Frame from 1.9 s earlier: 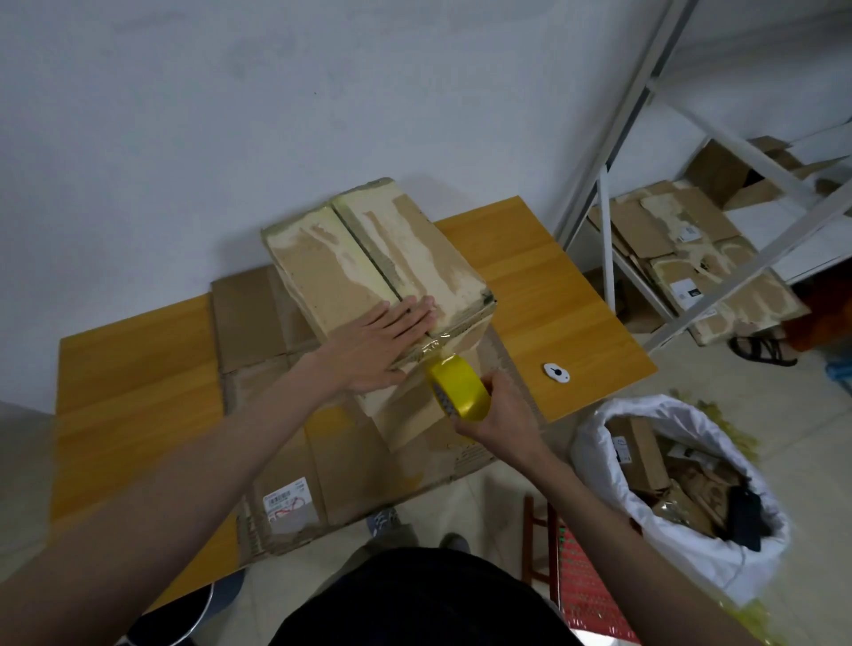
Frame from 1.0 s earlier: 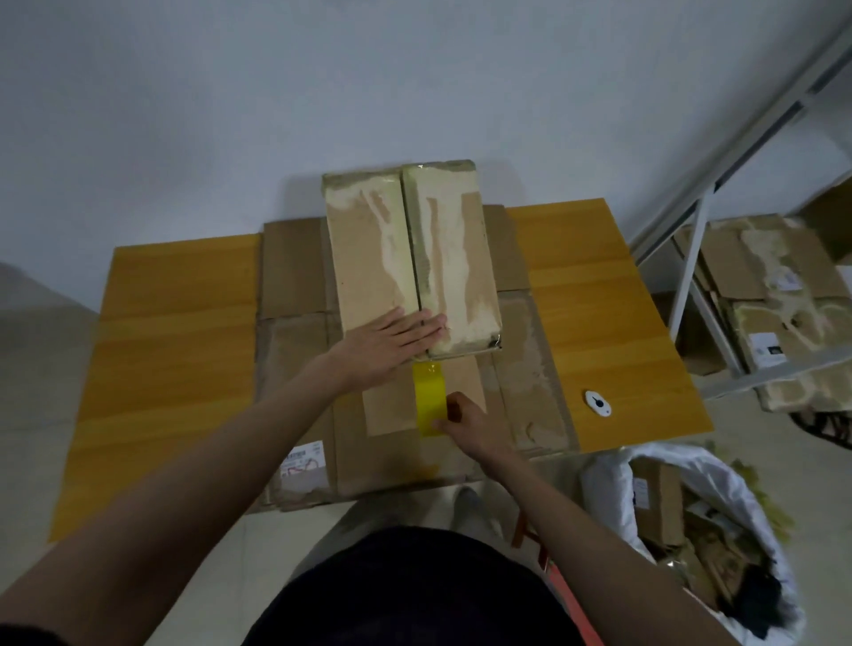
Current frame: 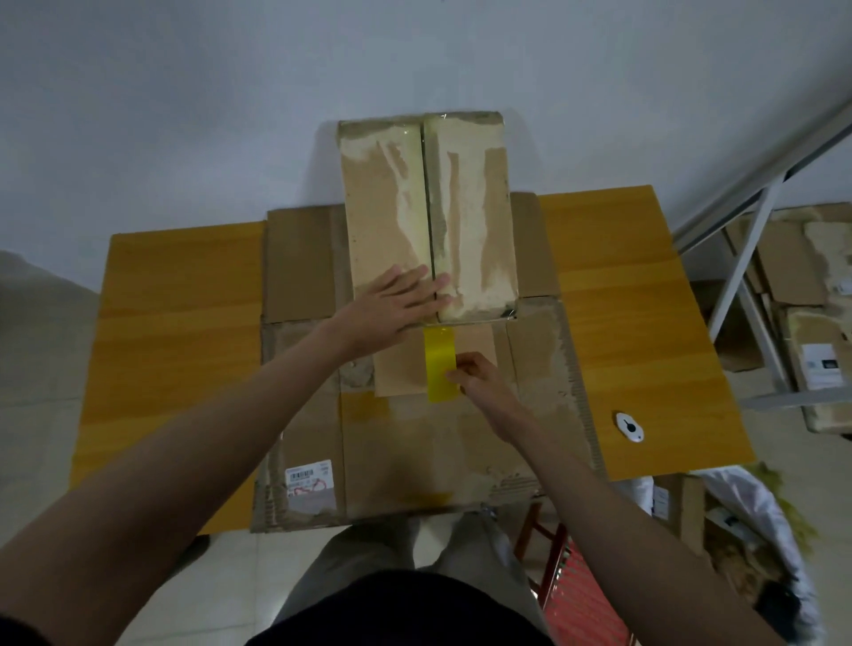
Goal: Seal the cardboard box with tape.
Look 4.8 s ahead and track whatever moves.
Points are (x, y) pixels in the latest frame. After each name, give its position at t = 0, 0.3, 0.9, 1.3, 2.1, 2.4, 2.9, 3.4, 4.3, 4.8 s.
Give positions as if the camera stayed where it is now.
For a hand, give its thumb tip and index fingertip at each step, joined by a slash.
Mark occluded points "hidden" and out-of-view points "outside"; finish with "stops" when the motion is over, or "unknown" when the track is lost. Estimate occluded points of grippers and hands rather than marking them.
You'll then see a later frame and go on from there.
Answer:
worn cardboard box: (431, 233) (429, 234) (437, 254) (455, 298) stops
yellow tape roll: (441, 364) (465, 432) (465, 432) (465, 432) (465, 432) (465, 432) (466, 446) (477, 452) stops
small white cutter: (630, 426) (630, 426) (630, 426) (630, 426) hidden hidden (547, 414) (486, 409) (610, 427) (616, 428)
left hand: (408, 324)/(445, 294) (399, 328)/(414, 279) (410, 360)/(413, 295) (421, 397)/(435, 337) (479, 420)/(481, 379) (463, 438)/(441, 423) (478, 439)/(437, 419) (482, 439)/(449, 419) (484, 439)/(454, 411) (485, 441)/(453, 411)
right hand: (446, 371)/(450, 363) (482, 327)/(523, 306) (508, 333)/(536, 306) (520, 377)/(533, 355) (638, 428)/(634, 407) (638, 449)/(623, 430) (559, 416)/(541, 387) (494, 406)/(482, 404) (616, 431)/(621, 422) (476, 401)/(472, 405)

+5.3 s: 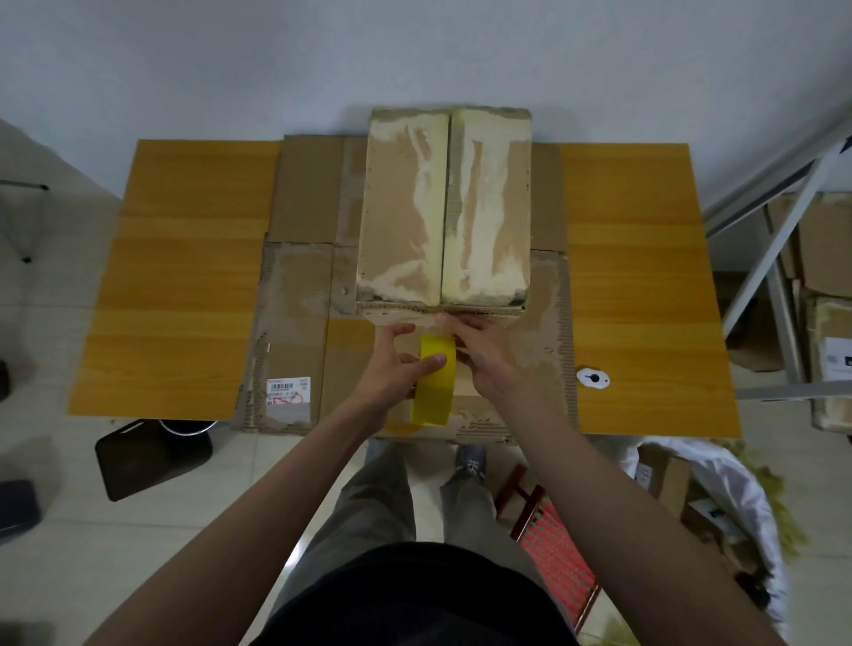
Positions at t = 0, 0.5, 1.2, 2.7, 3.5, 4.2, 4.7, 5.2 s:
worn cardboard box: (445, 224) (445, 224) (445, 224) (445, 224) (445, 227) (447, 227) (445, 232) (444, 260)
yellow tape roll: (434, 380) (426, 388) (454, 367) (496, 388) (503, 386) (523, 359) (533, 325) (521, 225)
left hand: (443, 352)/(415, 326) (434, 362)/(409, 333) (459, 367)/(426, 311) (480, 340)/(473, 336) (433, 316)/(429, 293) (465, 236)/(456, 194) (474, 178)/(459, 110) (464, 208)/(458, 149)
right hand: (436, 317)/(438, 322) (436, 309)/(441, 319) (459, 380)/(475, 348) (502, 370)/(505, 364) (508, 349)/(511, 343) (530, 324)/(535, 315) (540, 280)/(543, 270) (524, 169)/(523, 159)

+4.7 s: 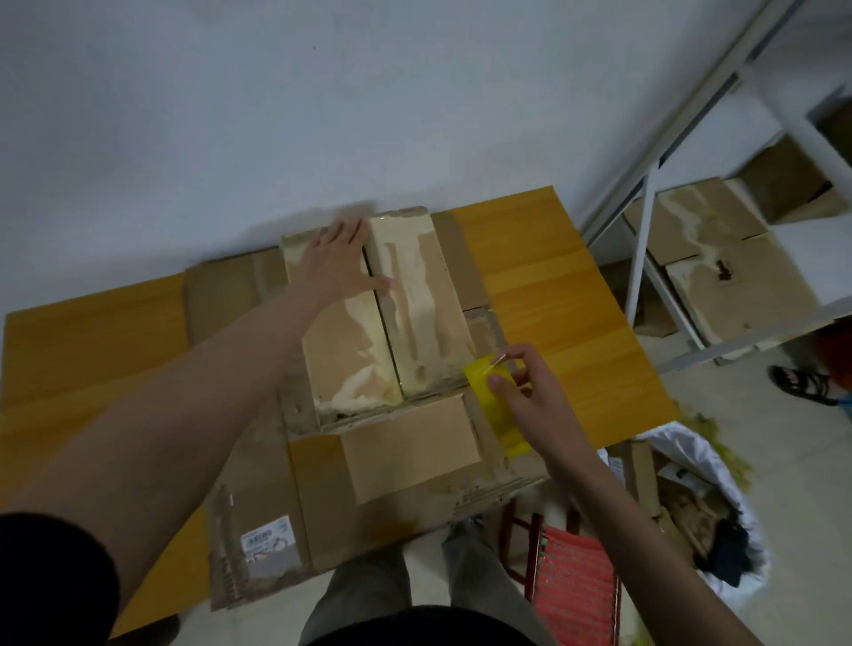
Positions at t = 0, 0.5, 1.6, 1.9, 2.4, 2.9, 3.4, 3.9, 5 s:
worn cardboard box: (381, 326) (385, 353) stops
yellow tape roll: (497, 405) (449, 326) (399, 281) (403, 287) (384, 295) (408, 246) (359, 226) (346, 230) (377, 223)
left hand: (395, 277)/(361, 219) (395, 306)/(371, 252) (378, 241)/(372, 245) (369, 253)/(364, 248) (321, 231)/(319, 229) (290, 247)/(282, 246) (280, 257)/(274, 259) (288, 263)/(279, 267) (351, 287)/(305, 257)
right hand: (492, 371)/(492, 364) (453, 293)/(448, 284) (374, 245)/(368, 235) (378, 255)/(368, 242) (388, 316)/(388, 245) (416, 264)/(406, 213) (364, 238)/(349, 198) (347, 240)/(333, 201) (398, 232)/(388, 200)

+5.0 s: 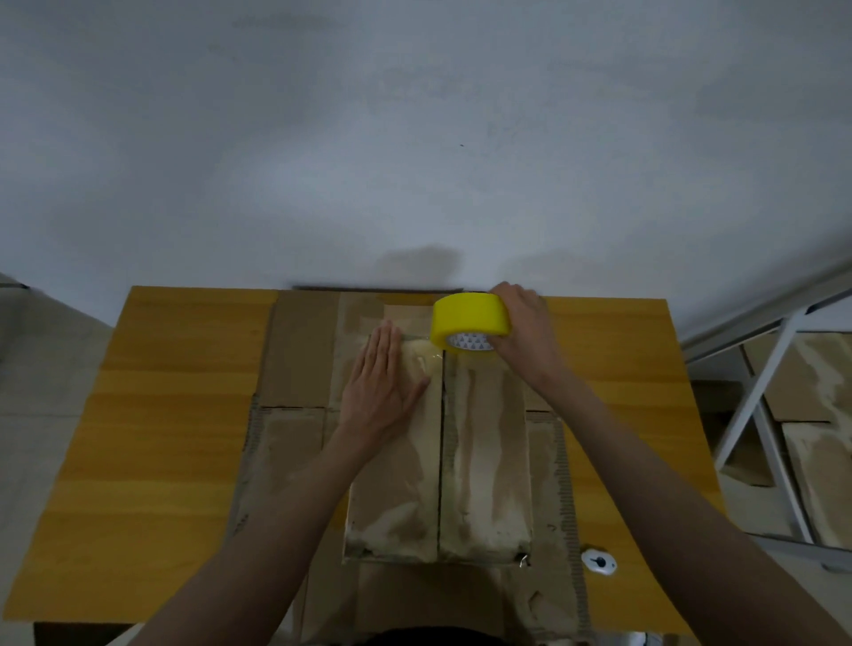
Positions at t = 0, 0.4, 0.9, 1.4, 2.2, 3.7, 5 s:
yellow tape roll: (470, 324) (519, 327) (520, 330) (516, 335) (581, 364) (561, 392) (576, 383)
small white cutter: (599, 561) (599, 561) (599, 561) (599, 561) (599, 561) (599, 561) (569, 388)
left hand: (425, 374)/(390, 328) (433, 371)/(396, 326) (461, 365)/(431, 320) (454, 380)/(427, 332) (473, 405)/(450, 353) (529, 426)/(513, 360) (566, 368)/(561, 368)
right hand: (489, 335)/(488, 302) (538, 335)/(534, 297) (532, 347)/(544, 317) (528, 344)/(537, 319) (600, 362)/(605, 349) (609, 565)/(607, 550) (555, 381)/(559, 381)

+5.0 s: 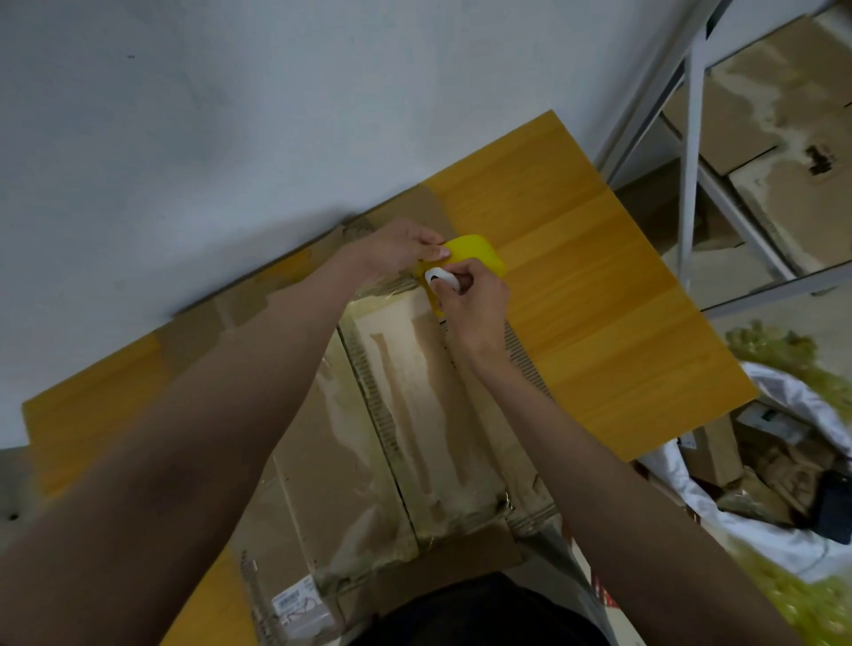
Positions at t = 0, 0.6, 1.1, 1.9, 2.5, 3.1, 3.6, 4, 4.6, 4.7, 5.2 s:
worn cardboard box: (379, 440) (379, 440) (379, 440) (379, 440) (379, 440) (379, 440) (379, 440) (359, 444) (360, 436) stops
yellow tape roll: (466, 264) (448, 274) (464, 266) (476, 311) (471, 371) (502, 404) (522, 398) (512, 403) stops
small white cutter: (442, 278) (482, 324) hidden hidden (571, 351) stops
left hand: (448, 254)/(449, 254) (444, 258)/(441, 249) (464, 254)/(466, 247) (487, 311)/(461, 266) (434, 327)/(442, 334) (477, 359)/(475, 365) (364, 379)/(362, 354) (309, 361)/(302, 323) (316, 310)/(325, 307) (315, 312)/(321, 319) (249, 339)/(251, 336)
right hand: (437, 276)/(444, 272) (478, 328)/(482, 332) (503, 304)/(530, 241) (471, 342)/(481, 327) (463, 386)/(489, 324) (500, 411)/(508, 383) (505, 419)/(499, 395) (384, 321)/(361, 308) (331, 299)/(328, 297) (337, 298)/(331, 302) (386, 277)/(378, 275)

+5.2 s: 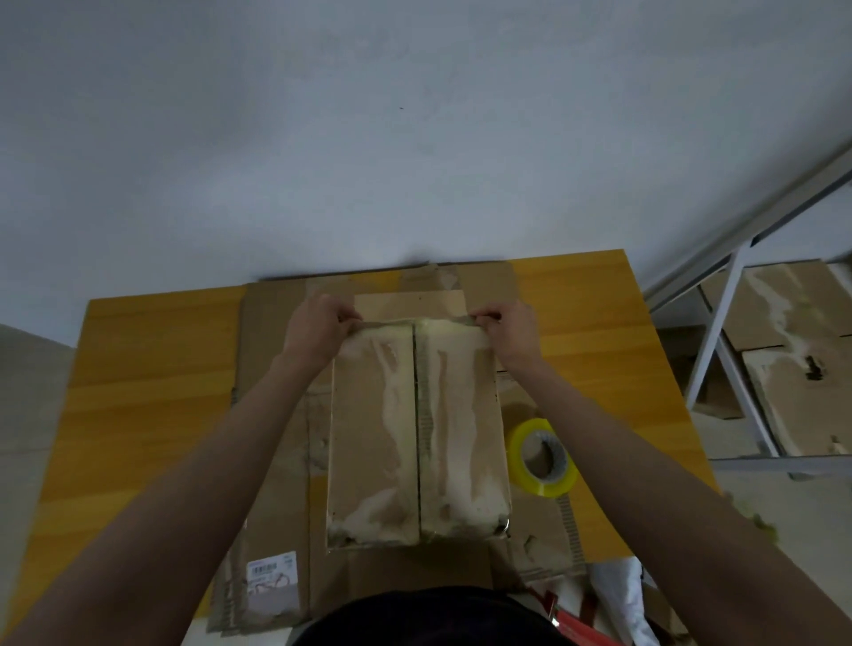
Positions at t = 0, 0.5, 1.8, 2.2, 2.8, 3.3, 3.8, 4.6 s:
worn cardboard box: (418, 433) (418, 430) (414, 425) (414, 425) (414, 425) (404, 432) (390, 434) (323, 393)
left hand: (358, 321)/(358, 319) (338, 333)/(338, 318) (404, 323)/(400, 315) (421, 321)/(424, 319) (388, 304)/(397, 313) (389, 332)/(389, 318) (385, 328)/(397, 303) (250, 329)/(235, 309)
right hand: (483, 317)/(475, 314) (494, 328)/(485, 309) (430, 320)/(428, 313) (437, 312)/(434, 312) (482, 315)/(480, 307) (481, 415)/(492, 427) (471, 489)/(478, 510) (426, 328)/(461, 313)

